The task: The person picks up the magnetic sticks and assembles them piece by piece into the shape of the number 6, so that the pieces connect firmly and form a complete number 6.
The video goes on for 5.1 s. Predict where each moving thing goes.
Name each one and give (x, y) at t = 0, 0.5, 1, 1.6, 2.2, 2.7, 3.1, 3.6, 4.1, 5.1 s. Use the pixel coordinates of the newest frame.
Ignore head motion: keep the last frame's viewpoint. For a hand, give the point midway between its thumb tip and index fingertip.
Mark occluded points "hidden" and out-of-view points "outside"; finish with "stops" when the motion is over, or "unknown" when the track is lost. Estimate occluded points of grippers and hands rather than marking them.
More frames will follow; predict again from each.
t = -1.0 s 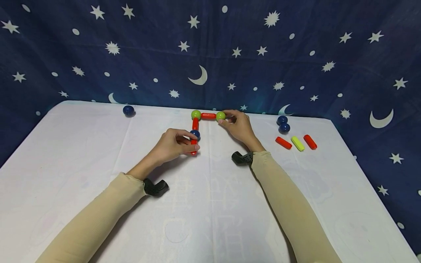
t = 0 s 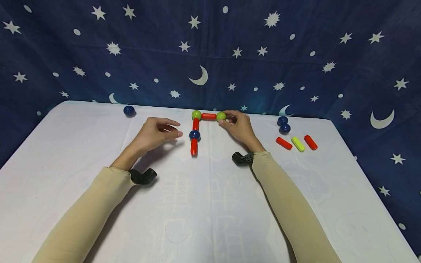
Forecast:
blue magnetic ball: (130, 111) (130, 111) (130, 111) (130, 115) (137, 114) (156, 118) (171, 126) (183, 148) (188, 162) (192, 160)
left hand: (181, 130) (136, 108) (129, 107) (131, 113) (137, 112) (157, 117) (172, 127) (184, 150) (189, 164) (193, 163)

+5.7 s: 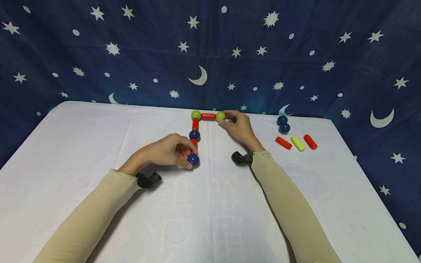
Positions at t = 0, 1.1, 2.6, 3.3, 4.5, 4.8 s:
left hand: (195, 163) (197, 132) stops
right hand: (222, 116) (222, 117) (225, 116) (251, 119) (281, 140) (282, 141)

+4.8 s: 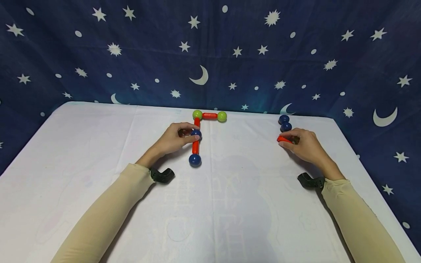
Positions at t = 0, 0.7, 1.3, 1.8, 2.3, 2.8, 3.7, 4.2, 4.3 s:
red magnetic stick: (285, 140) (281, 136) (256, 126) (238, 119) (229, 118) (219, 128) (211, 136) stops
right hand: (284, 140) (278, 136) (253, 125) (234, 119) (225, 119) (214, 128) (206, 136) stops

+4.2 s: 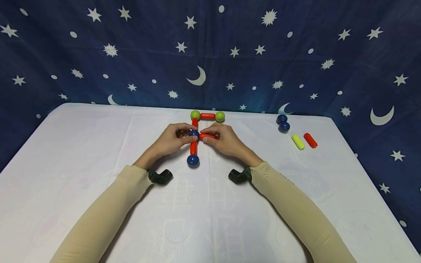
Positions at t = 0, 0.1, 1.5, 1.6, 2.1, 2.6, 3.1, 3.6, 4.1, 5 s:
yellow-green magnetic stick: (298, 142) (298, 142) (298, 142) (298, 142) (298, 142) (298, 142) (298, 142) (298, 141) (295, 139) (264, 131)
right hand: (203, 137) (203, 136) (211, 132) (214, 132) (244, 129) (281, 126) (300, 132) (300, 139) (298, 138) (264, 130)

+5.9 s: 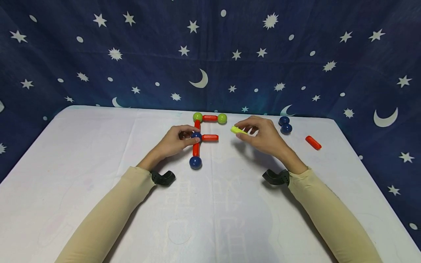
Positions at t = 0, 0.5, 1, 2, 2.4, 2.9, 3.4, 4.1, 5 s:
yellow-green magnetic stick: (239, 131) (231, 136) (223, 144) (213, 159) (211, 162) stops
right hand: (238, 131) (229, 136) (220, 145) (209, 161) (208, 164) (207, 164) (208, 164) (218, 150) (254, 122)

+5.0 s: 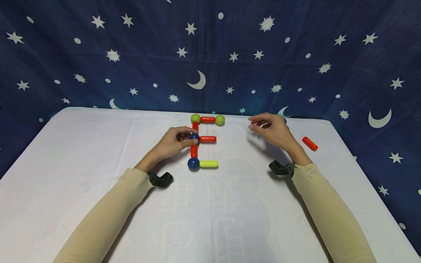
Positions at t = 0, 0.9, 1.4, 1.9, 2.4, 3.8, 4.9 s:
blue magnetic ball: (283, 130) (283, 130) (283, 130) (283, 130) (282, 130) (269, 128) (241, 132)
right hand: (251, 123) (277, 117) (286, 117) (288, 122) (285, 127) (268, 126) (240, 132)

